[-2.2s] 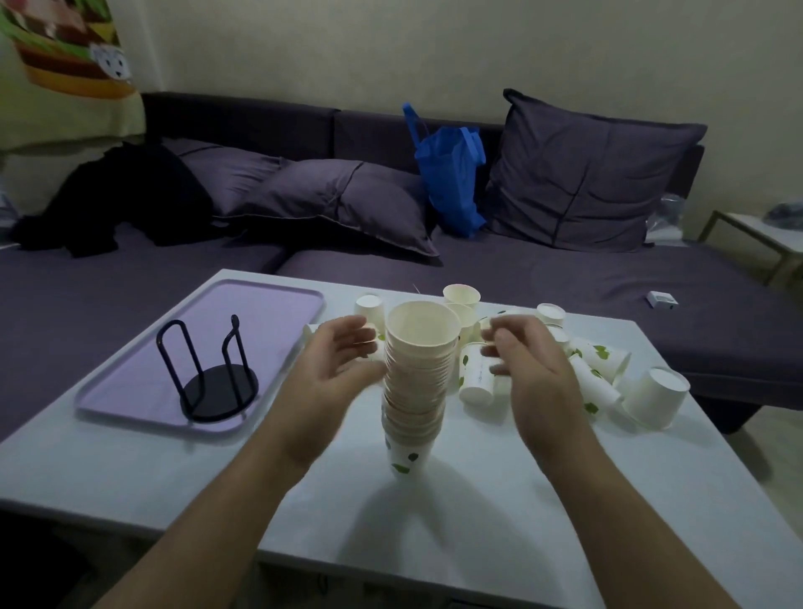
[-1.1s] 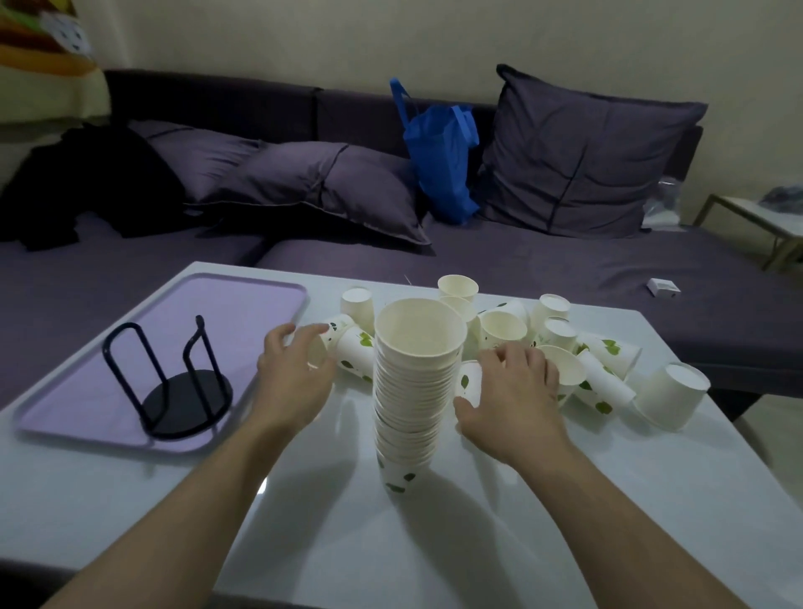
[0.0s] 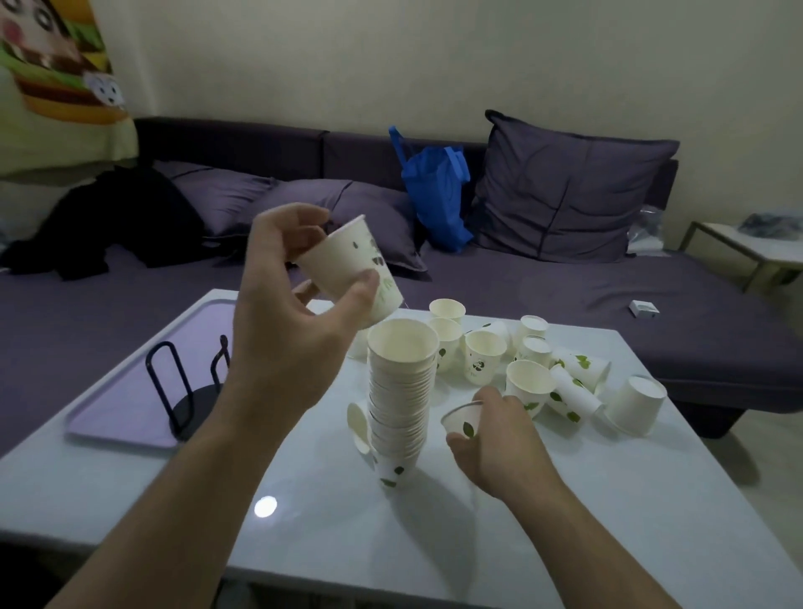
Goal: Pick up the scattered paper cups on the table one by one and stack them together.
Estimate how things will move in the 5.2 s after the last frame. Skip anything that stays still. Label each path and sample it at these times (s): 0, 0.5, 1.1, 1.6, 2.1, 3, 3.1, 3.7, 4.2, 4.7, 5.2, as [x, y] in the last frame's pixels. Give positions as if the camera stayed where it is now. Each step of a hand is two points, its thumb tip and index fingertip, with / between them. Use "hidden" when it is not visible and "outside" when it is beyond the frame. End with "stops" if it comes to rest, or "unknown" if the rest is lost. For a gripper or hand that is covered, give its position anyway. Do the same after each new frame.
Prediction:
paper cup with dark print: [351, 270] [401, 340] hidden hidden hidden hidden hidden hidden hidden hidden hidden
paper cup with green leaves: [464, 427] [474, 396] [429, 299] [414, 325] hidden hidden hidden hidden hidden hidden hidden
paper cup with green leaves: [360, 429] [360, 429] [360, 429] [360, 429] [360, 429] [316, 322] [314, 296] [388, 297] [408, 317] hidden hidden
paper cup with green leaves: [528, 387] hidden hidden hidden hidden [520, 378] [520, 376] [507, 348] [499, 299] [415, 297] [400, 332]
left hand: [370, 280]/[329, 225] [436, 365]/[403, 290] [428, 387]/[397, 317] [421, 393]/[396, 318] [350, 415]/[360, 378] [282, 325]/[287, 324] [285, 308]/[289, 291] [330, 280]/[355, 249] [412, 293]/[388, 261] [430, 367]/[382, 286] [419, 377]/[386, 295]
right hand: [452, 428]/[476, 397] [453, 384]/[483, 356] [417, 322]/[447, 273] [414, 354]/[422, 296] [499, 357]/[484, 370] [535, 386]/[538, 399] [540, 384]/[545, 395] [516, 357]/[518, 365] [522, 305]/[513, 302] [441, 315]/[426, 308] [411, 331]/[405, 283]

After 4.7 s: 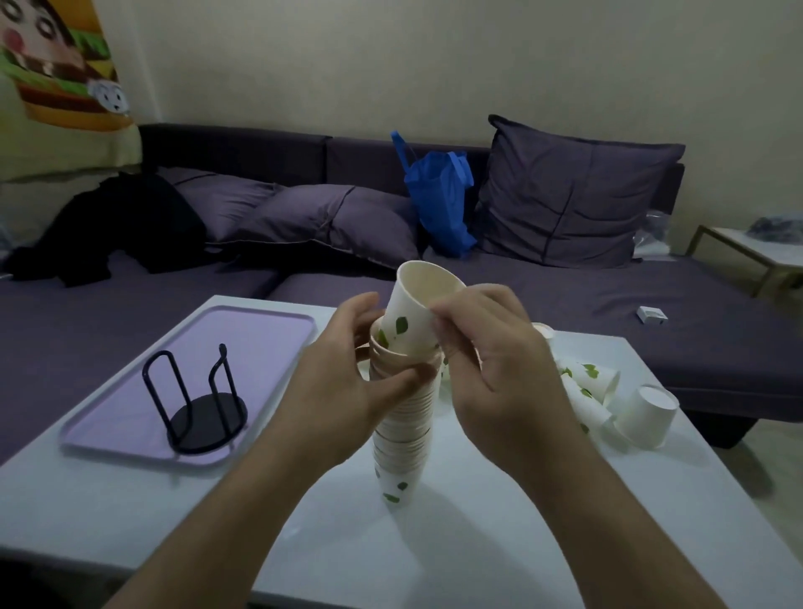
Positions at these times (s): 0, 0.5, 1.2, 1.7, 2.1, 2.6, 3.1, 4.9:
paper cup with green leaves: [418, 308] [402, 343] hidden hidden hidden hidden hidden hidden
paper cup with logo: hidden hidden hidden [357, 369] [343, 350] [347, 259] [409, 320] hidden
paper cup with green leaves: [453, 350] [453, 350] [453, 350] [456, 346] [458, 343] [482, 336] [510, 264] hidden
left hand: [434, 380]/[384, 295] [422, 391]/[388, 304] [366, 378]/[372, 357] [385, 391]/[369, 367] [365, 365]/[345, 335] [375, 288]/[354, 239] [442, 366]/[407, 310] unknown
right hand: [445, 326]/[429, 319] [414, 344]/[407, 293] [426, 383]/[421, 380] [418, 369]/[414, 359] [439, 391]/[427, 380] [492, 360]/[488, 363] [527, 310]/[522, 305] unknown

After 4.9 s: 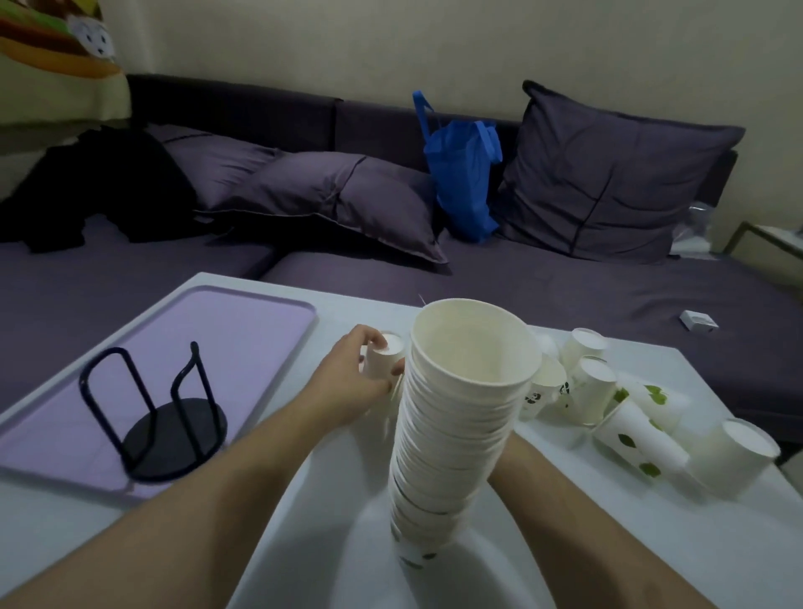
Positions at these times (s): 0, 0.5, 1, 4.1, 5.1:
paper cup with green leaves: [499, 327] [499, 327] [499, 327] hidden [630, 295]
plain white paper cup: hidden [344, 393] [319, 365] hidden hidden
paper cup with printed text: hidden [520, 407] [651, 321] hidden hidden
paper cup with panda print: [542, 387] [542, 387] [542, 387] [314, 384] [473, 323]

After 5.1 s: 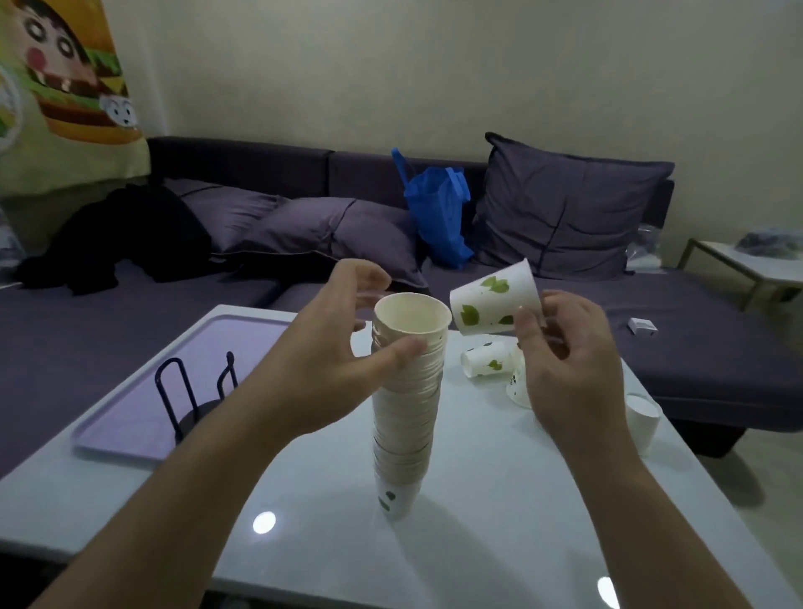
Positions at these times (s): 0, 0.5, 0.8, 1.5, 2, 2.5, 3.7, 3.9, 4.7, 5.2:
paper cup with green leaves: [496, 300] [409, 306] hidden hidden hidden hidden hidden hidden hidden hidden
paper cup with green leaves: [563, 409] [563, 409] [563, 409] [563, 409] [550, 424] [541, 437] [536, 318] [435, 190] [421, 315] hidden
plain white paper cup: [640, 422] [640, 422] [640, 422] [640, 422] [640, 422] [637, 418] [595, 358] [583, 349] [459, 240] hidden
left hand: [422, 344]/[391, 286] [418, 375]/[396, 302] [416, 343]/[382, 275] [526, 466]/[516, 422] [574, 433]/[515, 403] [569, 433]/[523, 398] [580, 341]/[527, 265] [481, 202]/[418, 144] [447, 359]/[413, 294] [451, 355]/[388, 256]
right hand: [527, 309]/[526, 312] [441, 317]/[427, 316] [507, 309]/[489, 281] [564, 440]/[576, 404] [552, 450]/[563, 436] [627, 435]/[644, 418] [577, 382]/[580, 346] [568, 372]/[570, 341] [439, 278]/[468, 234] [510, 354]/[506, 322]

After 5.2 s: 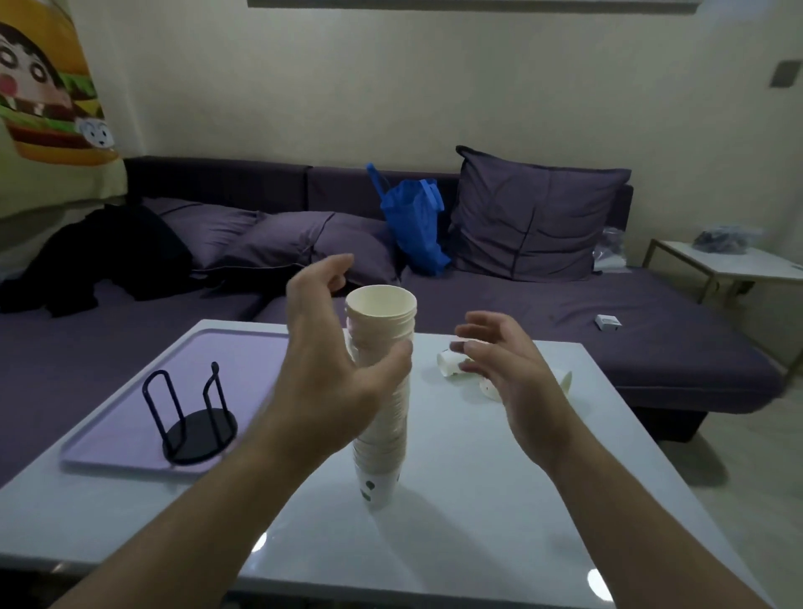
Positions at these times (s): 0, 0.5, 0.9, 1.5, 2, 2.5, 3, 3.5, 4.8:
tall stack of paper cups: [383, 402] [383, 402] [383, 402] [383, 402] [383, 402] [383, 402] [383, 402] [383, 402] [367, 336]
paper cup with dark print: [501, 376] [501, 376] [493, 393] [481, 421] [501, 426] [477, 335] [371, 274] hidden hidden
paper cup with green leaves: [552, 380] [552, 380] [552, 380] [540, 377] [540, 392] [556, 372] [518, 371] [487, 277] hidden
left hand: [411, 349]/[353, 265] [470, 443]/[479, 423] [473, 434]/[470, 411] [500, 424]/[469, 403] [505, 429]/[490, 405] [510, 344]/[470, 294] [401, 284]/[373, 236] [424, 327]/[389, 293] [374, 389]/[356, 353]
right hand: [465, 346]/[464, 319] [521, 417]/[518, 393] [491, 370]/[511, 344] [542, 379]/[561, 354] [536, 387]/[555, 386] [557, 358]/[568, 362] [528, 367]/[539, 361] [509, 267]/[506, 245] [361, 410]/[360, 371]

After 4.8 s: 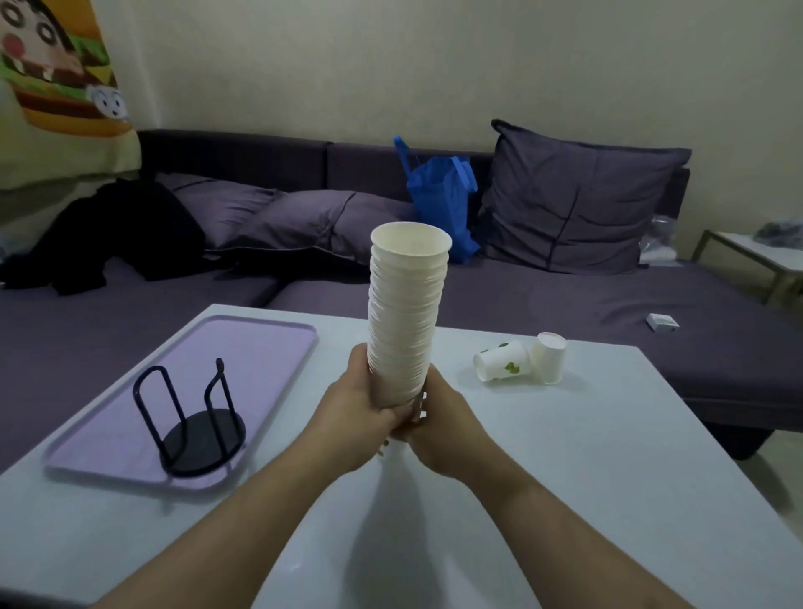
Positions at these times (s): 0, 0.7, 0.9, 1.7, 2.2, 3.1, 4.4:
tall stack of paper cups: [403, 337] [391, 322] stops
paper cup with green leaves: [501, 362] [501, 362] [501, 362] [513, 371] [518, 369] [356, 371] [354, 273]
white paper cup: [547, 358] [547, 358] [547, 358] [547, 358] [566, 378] [503, 262] [396, 217]
left hand: [410, 402]/[388, 356] [410, 473]/[406, 462] [468, 463]/[468, 445] [509, 387]/[502, 359] [519, 392]/[500, 357] [374, 410]/[347, 366] [378, 359]/[332, 286]
right hand: [392, 426]/[392, 378] [455, 438]/[452, 404] [515, 431]/[515, 405] [563, 382]/[576, 347] [569, 357]/[586, 354] [481, 287]/[512, 244] [355, 233]/[402, 177]

